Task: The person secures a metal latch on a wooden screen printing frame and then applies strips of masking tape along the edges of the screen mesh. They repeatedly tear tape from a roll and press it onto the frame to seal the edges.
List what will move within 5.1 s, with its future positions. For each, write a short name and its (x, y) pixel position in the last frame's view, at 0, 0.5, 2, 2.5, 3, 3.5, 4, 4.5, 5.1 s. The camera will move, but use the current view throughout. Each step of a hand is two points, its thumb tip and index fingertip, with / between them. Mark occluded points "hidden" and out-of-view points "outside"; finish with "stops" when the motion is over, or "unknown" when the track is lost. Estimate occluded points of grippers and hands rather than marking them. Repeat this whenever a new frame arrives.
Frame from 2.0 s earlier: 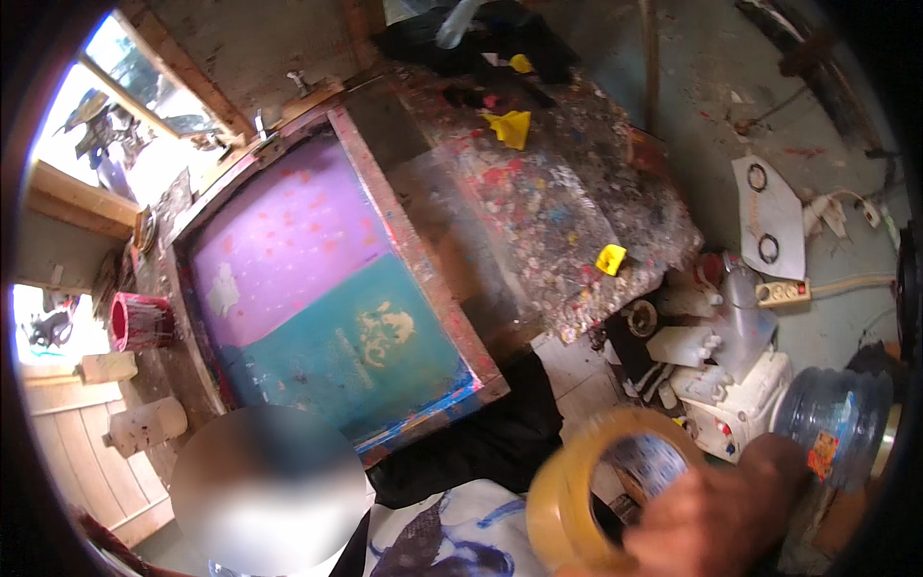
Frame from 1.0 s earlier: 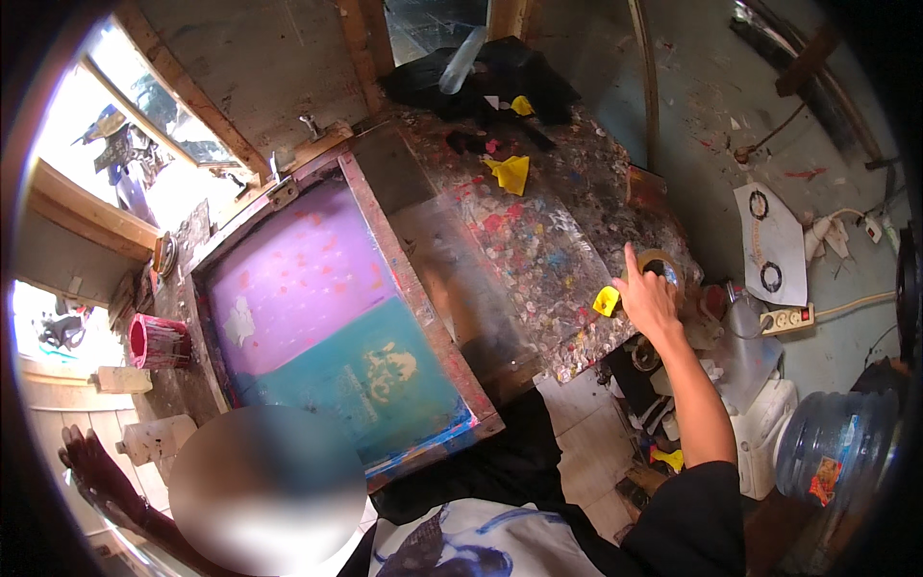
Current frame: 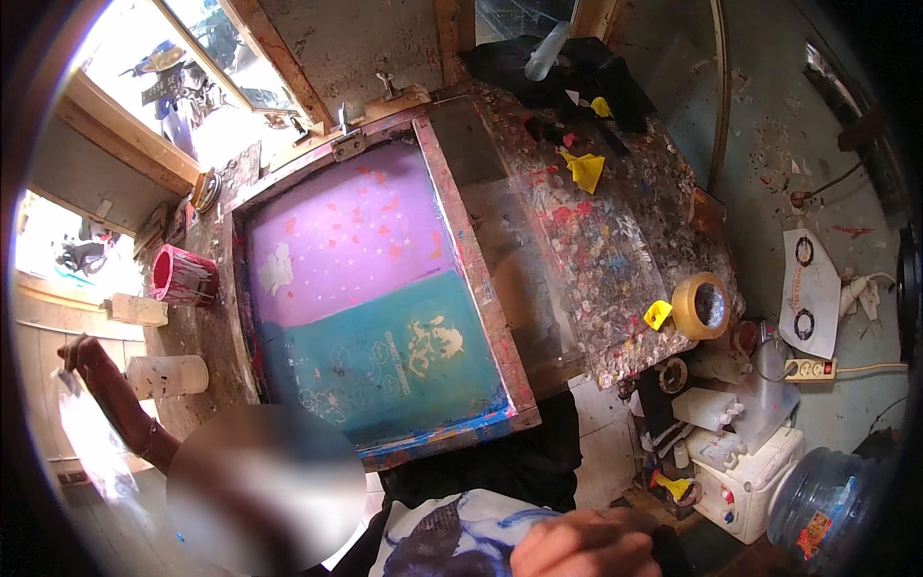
strip of clear tape: (98, 454) (461, 321) (478, 319) (473, 312) (470, 311) (469, 294) stops
left hand: (67, 362)/(66, 359) (401, 190)/(393, 182) (456, 263)/(413, 212) (500, 380)/(457, 306) (517, 450)/(510, 423) (500, 465)/(511, 448) (550, 441)/(522, 390) (548, 470)/(530, 419) (506, 474)/(514, 444)
right hand: outside (534, 503)/(525, 448) (529, 508)/(515, 448) (531, 502)/(510, 448) (533, 501)/(514, 465) (573, 469)/(558, 440) (594, 436)/(576, 407) (623, 406)/(614, 379) (689, 278)/(691, 275)

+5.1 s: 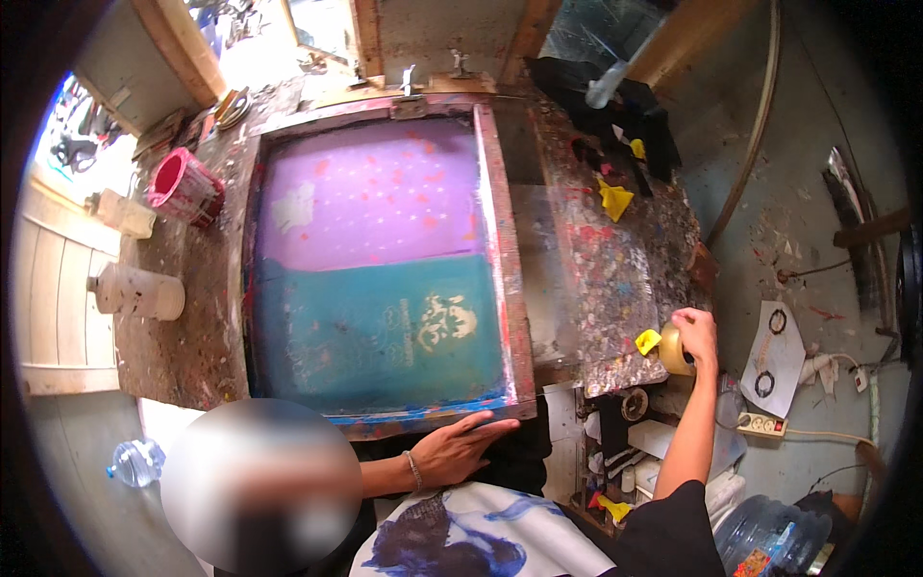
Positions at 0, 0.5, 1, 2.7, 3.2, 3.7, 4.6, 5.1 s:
roll of tan packing tape: (676, 346) (674, 390) (572, 432) (646, 512) (706, 334) (683, 336) stops
strip of clear tape: hidden hidden hidden hidden (81, 395) (62, 399) (375, 304) (410, 312)
left hand: (482, 464)/(493, 436) (568, 462)/(583, 387) (578, 446)/(588, 412) unknown
right hand: (676, 318)/(677, 315) (700, 392)/(698, 381) (591, 446)/(586, 428) outside/(626, 565) (677, 337)/(681, 326) (670, 373)/(702, 326) (422, 527)/(415, 441) (482, 506)/(433, 439)

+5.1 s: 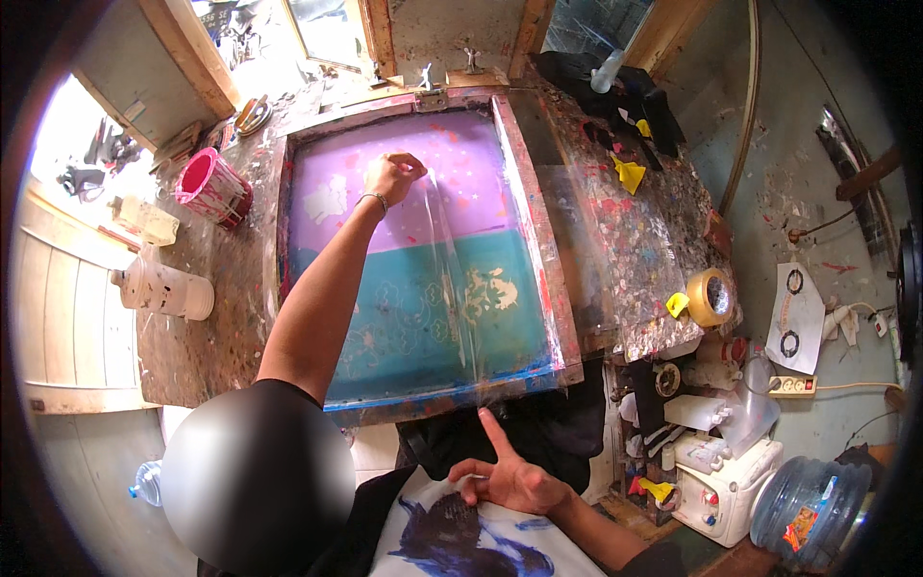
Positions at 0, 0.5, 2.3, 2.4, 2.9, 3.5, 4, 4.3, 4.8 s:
strip of clear tape: (451, 288) (426, 205) (446, 292) (447, 290) (443, 279) (438, 276) (439, 277) (469, 247) (469, 247)
left hand: (424, 171)/(420, 168) (307, 15)/(314, 11) (424, 183)/(419, 180) (426, 185)/(421, 182) (437, 210)/(404, 155) (460, 377)/(443, 295) (458, 444)/(484, 409) (435, 472)/(458, 452) (437, 429)/(472, 416)
right hand: (544, 470)/(482, 414) (562, 420)/(502, 368) (478, 423)/(494, 421) (475, 422)/(492, 422) (471, 420)/(485, 421) (473, 434)/(479, 433) (492, 446)/(493, 444) (565, 406)/(561, 404) (688, 278)/(703, 267)

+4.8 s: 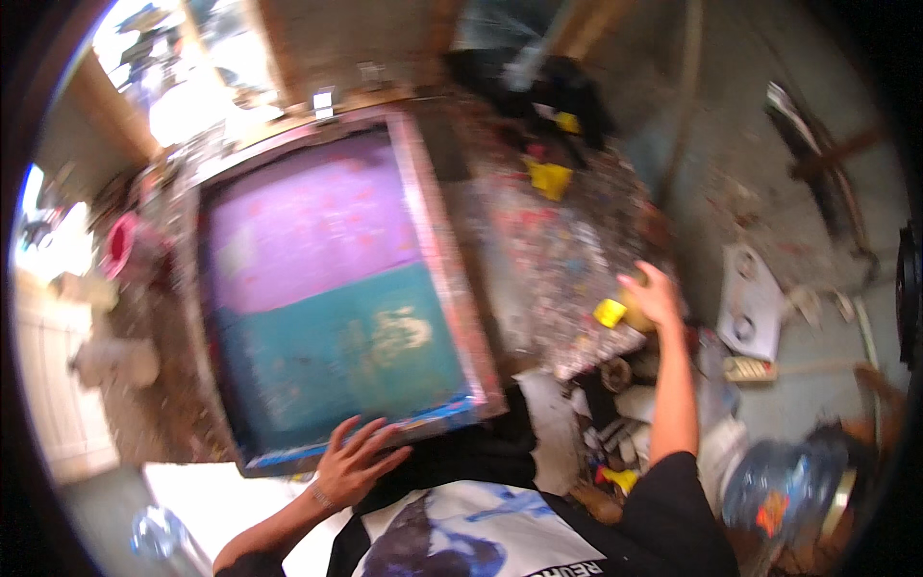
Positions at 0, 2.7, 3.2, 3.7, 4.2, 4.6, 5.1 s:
roll of tan packing tape: (643, 303) (607, 420) (658, 300) (647, 297) stops
strip of clear tape: hidden hidden hidden hidden (276, 380) (337, 333) (342, 340)
right hand: (623, 280)/(640, 265) (620, 476)/(618, 461) (627, 289)/(639, 264) outside (410, 526)/(371, 451) (410, 508)/(364, 452) (407, 512)/(367, 453)

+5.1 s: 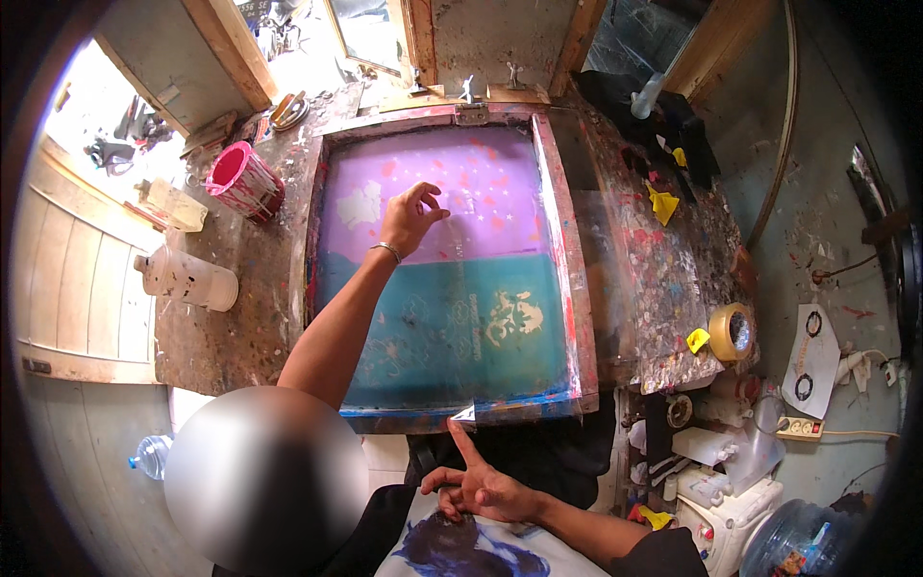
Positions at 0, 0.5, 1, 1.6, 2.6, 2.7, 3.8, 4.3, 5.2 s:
roll of tan packing tape: (731, 332) (731, 332) (731, 332) (731, 332) (735, 367) (731, 375) (572, 450) (572, 475) (689, 424)
strip of clear tape: hidden hidden hidden hidden hidden hidden hidden (476, 382) (294, 444)
left hand: (446, 214)/(436, 195) (458, 280)/(428, 207) (461, 406)/(464, 334) (451, 313)/(460, 272) (533, 403)/(546, 354) (563, 439)/(584, 390) (574, 455)/(584, 435) (389, 296)/(410, 289) (97, 450)/(88, 433)
right hand: (488, 489)/(449, 428) (484, 487)/(448, 423) (446, 508)/(411, 458) (493, 499)/(462, 464) (762, 367)/(763, 357) (765, 384)/(767, 373) (590, 479)/(608, 407) (567, 494)/(559, 440) (684, 489)/(681, 477)

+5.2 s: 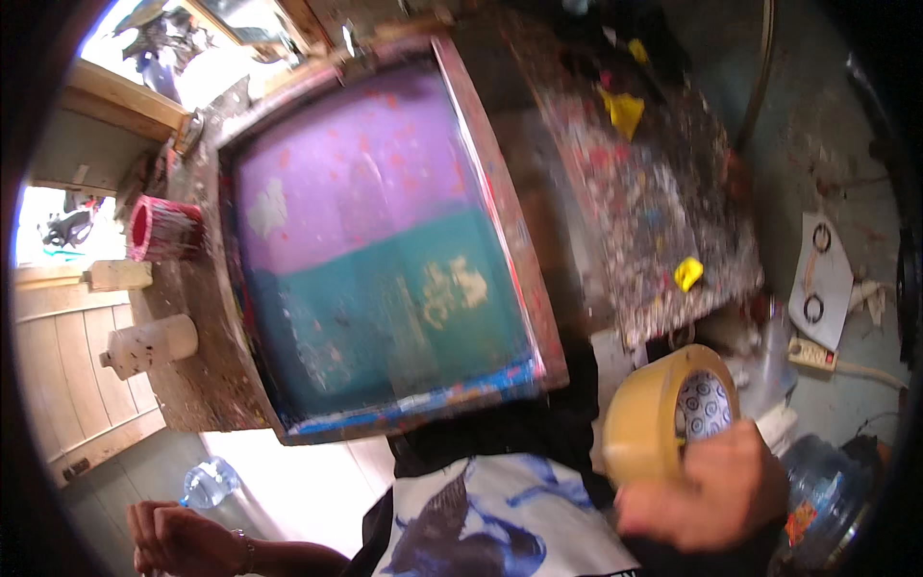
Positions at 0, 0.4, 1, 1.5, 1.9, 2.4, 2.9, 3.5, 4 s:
roll of tan packing tape: (669, 418) (744, 244) (735, 250) stops
strip of clear tape: (252, 502) (207, 527) (186, 518) (470, 488) (411, 373) (460, 380) (445, 383) stops
left hand: (134, 555)/(124, 547) (159, 501)/(124, 453) (139, 497)/(142, 491) (190, 470)/(188, 467) (293, 395)/(279, 383) (355, 396)/(352, 384) (357, 393)/(354, 389) (371, 406)/(390, 397) (364, 387)/(371, 374)
right hand: (653, 509)/(646, 501) (719, 239)/(727, 215) (638, 576)/(666, 567) (599, 506)/(607, 483) (591, 311)/(587, 284) (600, 358)/(600, 346) (550, 346)/(551, 319) (536, 363)/(536, 362) (546, 359)/(552, 356)

